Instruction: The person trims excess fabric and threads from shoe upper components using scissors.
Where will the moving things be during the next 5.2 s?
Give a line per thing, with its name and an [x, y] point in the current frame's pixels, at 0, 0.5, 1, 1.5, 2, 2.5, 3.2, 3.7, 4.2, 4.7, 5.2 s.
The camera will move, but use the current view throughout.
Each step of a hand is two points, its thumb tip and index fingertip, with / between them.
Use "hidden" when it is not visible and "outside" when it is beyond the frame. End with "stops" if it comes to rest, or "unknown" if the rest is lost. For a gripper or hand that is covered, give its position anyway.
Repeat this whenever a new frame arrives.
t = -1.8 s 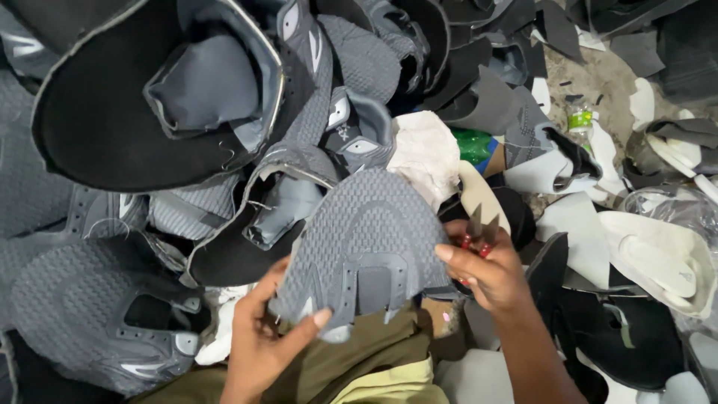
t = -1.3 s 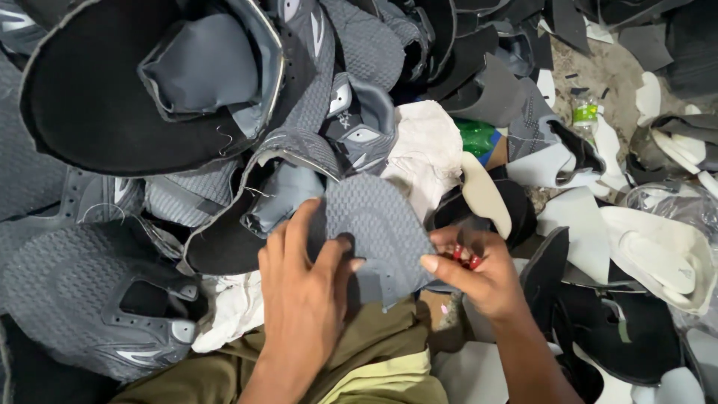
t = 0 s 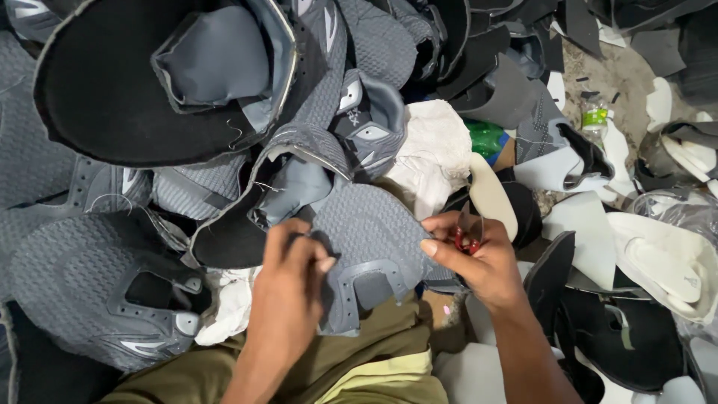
grey shoe upper with black lining: [368, 249] [364, 250] [365, 238] [356, 246] [362, 249] [365, 252] [361, 268] [374, 270] [379, 289] [364, 272] [359, 272]
red-handled thread snips: [468, 233] [472, 225] [497, 248] [487, 261] [474, 219] hidden hidden [440, 214] [459, 204] [434, 202] [374, 287]
left hand: [324, 265]/[321, 258] [253, 257]/[237, 238] [327, 263]/[323, 261] [302, 273]/[301, 267] [253, 262]/[272, 236] [263, 253]/[282, 232] [320, 300]/[283, 235] [345, 320]/[346, 296] [345, 360]/[349, 323] [333, 296]/[327, 272] [329, 288]/[323, 267]
right hand: [430, 249]/[428, 231] [434, 238]/[434, 221] [456, 231]/[466, 214] [440, 259]/[447, 242] [445, 248]/[462, 201] [446, 275]/[426, 238] [397, 319]/[393, 295] [392, 233]/[405, 172] [414, 225]/[427, 197] [394, 218]/[409, 190] [360, 324]/[361, 266]

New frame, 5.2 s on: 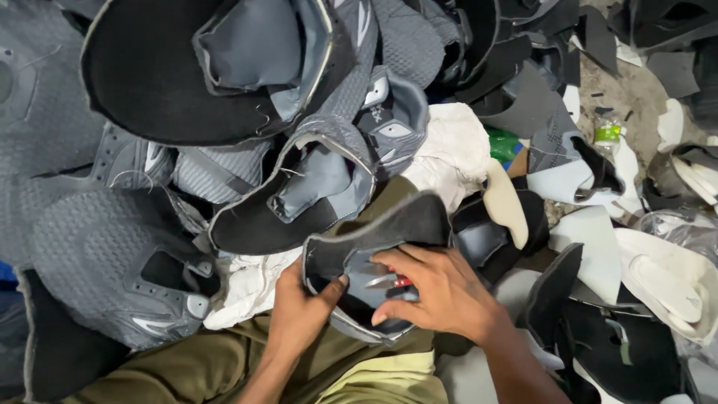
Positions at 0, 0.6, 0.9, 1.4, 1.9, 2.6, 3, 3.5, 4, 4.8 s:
red-handled thread snips: [390, 282] [377, 271] [371, 269] [374, 270] [374, 268] [366, 267] stops
left hand: [343, 281]/[337, 260] [346, 286]/[342, 263] [347, 285]/[342, 261] [347, 284]/[342, 262] [346, 285]/[341, 263] [344, 284]/[338, 263] [346, 285]/[341, 263] [342, 279]/[309, 239] [340, 281]/[333, 268] [332, 287]/[318, 264]
right hand: [375, 318]/[378, 261] [372, 286]/[384, 262] [371, 282]/[386, 265] [372, 284]/[389, 266] [370, 283]/[383, 262] [366, 278]/[379, 265] [369, 275]/[385, 267] [366, 275]/[384, 267] [364, 275]/[381, 265] [360, 280]/[377, 266]

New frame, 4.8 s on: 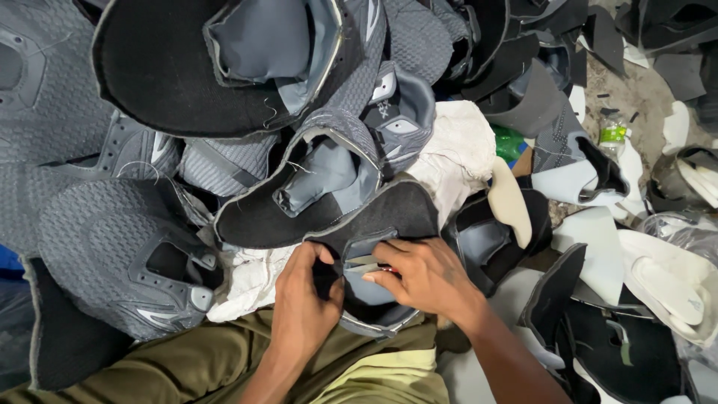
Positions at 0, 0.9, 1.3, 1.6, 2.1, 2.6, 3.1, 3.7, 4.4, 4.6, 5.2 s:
grey shoe upper with black lining: [372, 258] [377, 258] [378, 253] [377, 251] [376, 247] [375, 243] stops
red-handled thread snips: [369, 265] [371, 264] [377, 261] [379, 259] [379, 258] [378, 258] [382, 258] [381, 259] [374, 263] stops
left hand: [337, 282]/[324, 259] [333, 284]/[328, 256] [334, 284]/[328, 255] [334, 280]/[328, 257] [358, 283]/[351, 264] [356, 273]/[352, 263] [353, 270]/[351, 266] [355, 275]/[356, 270] [358, 281]/[359, 268] stops
right hand: [366, 277]/[383, 263] [368, 276]/[384, 258] [374, 270]/[389, 262] [374, 268]/[389, 260] [375, 266]/[390, 260] [374, 266]/[388, 258] [379, 272]/[395, 252] [377, 274]/[391, 252] [368, 278]/[383, 258] stops

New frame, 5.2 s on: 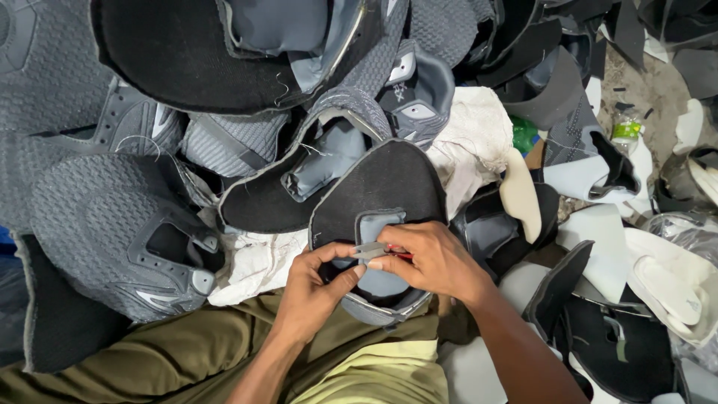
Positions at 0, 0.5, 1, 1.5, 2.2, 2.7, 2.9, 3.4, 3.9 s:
grey shoe upper with black lining: [378, 229] [378, 232] [377, 234] [380, 230] [391, 227] [397, 227] stops
red-handled thread snips: [380, 251] [390, 244] [384, 243] [360, 227] [369, 241] [374, 244] [373, 241] [366, 236] [374, 237]
left hand: [363, 271]/[366, 258] [361, 273]/[365, 261] [357, 274]/[355, 258] [345, 268]/[313, 250] [333, 257]/[316, 232] [340, 256]/[328, 226] stops
right hand: [373, 264]/[388, 250] [376, 259]/[386, 239] [374, 257]/[390, 236] [348, 246]/[363, 228] [359, 258]/[377, 238] [364, 258]/[378, 237] [360, 255]/[376, 236] [364, 245]/[378, 237] [360, 252]/[373, 235]

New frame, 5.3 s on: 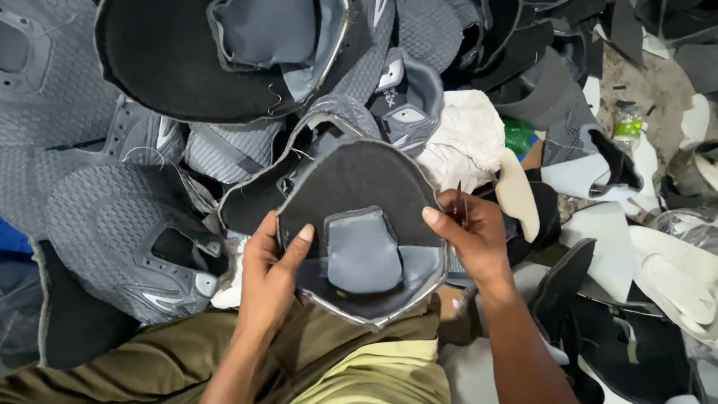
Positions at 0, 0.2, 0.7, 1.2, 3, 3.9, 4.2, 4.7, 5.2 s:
grey shoe upper with black lining: [361, 233] [349, 217] [431, 271] [365, 231] hidden hidden hidden hidden hidden
red-handled thread snips: [460, 206] [489, 199] [529, 202] [486, 239] [365, 179] [368, 245] [392, 162] [449, 159] [462, 189]
grey shoe upper with black lining: [294, 151] [294, 151] [294, 151] [294, 151] [294, 151] [294, 151] [280, 214] [365, 204] [377, 210]
left hand: [312, 230]/[315, 219] [281, 220]/[298, 214] [386, 324]/[399, 297] [305, 252]/[312, 205] unknown
right hand: [430, 213]/[439, 221] [462, 194]/[447, 200] [496, 221]/[481, 199] [452, 264]/[448, 225] [352, 192]/[338, 190] [344, 247]/[345, 239] [359, 178]/[377, 130] [435, 172]/[434, 141] [444, 203]/[454, 187]

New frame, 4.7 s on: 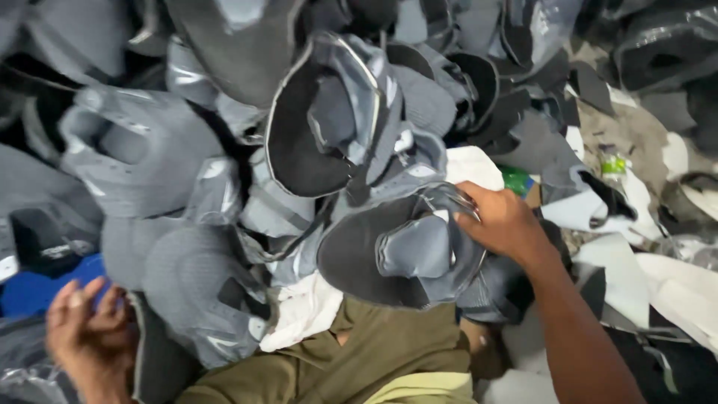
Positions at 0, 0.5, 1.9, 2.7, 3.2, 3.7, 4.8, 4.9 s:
red-handled thread snips: [468, 208] [482, 234] [471, 244] [436, 228] [460, 233] [479, 234] [448, 238] [448, 237]
grey shoe upper with black lining: [402, 245] [404, 255] [440, 257] [441, 252] [436, 250] [445, 249] [442, 254] [442, 255]
left hand: [78, 301]/[76, 290] [394, 274]/[377, 244] [423, 250]/[413, 219] [400, 221]/[397, 223] [322, 234]/[308, 229] [428, 249]/[429, 215] [412, 267]/[420, 238] [413, 267]/[420, 239]
right hand: [457, 218]/[454, 193] [467, 246]/[474, 232] [452, 262]/[454, 227] [432, 242]/[445, 220] [444, 247]/[461, 220] [467, 246]/[479, 226] [443, 248]/[459, 240] [444, 247]/[458, 236]

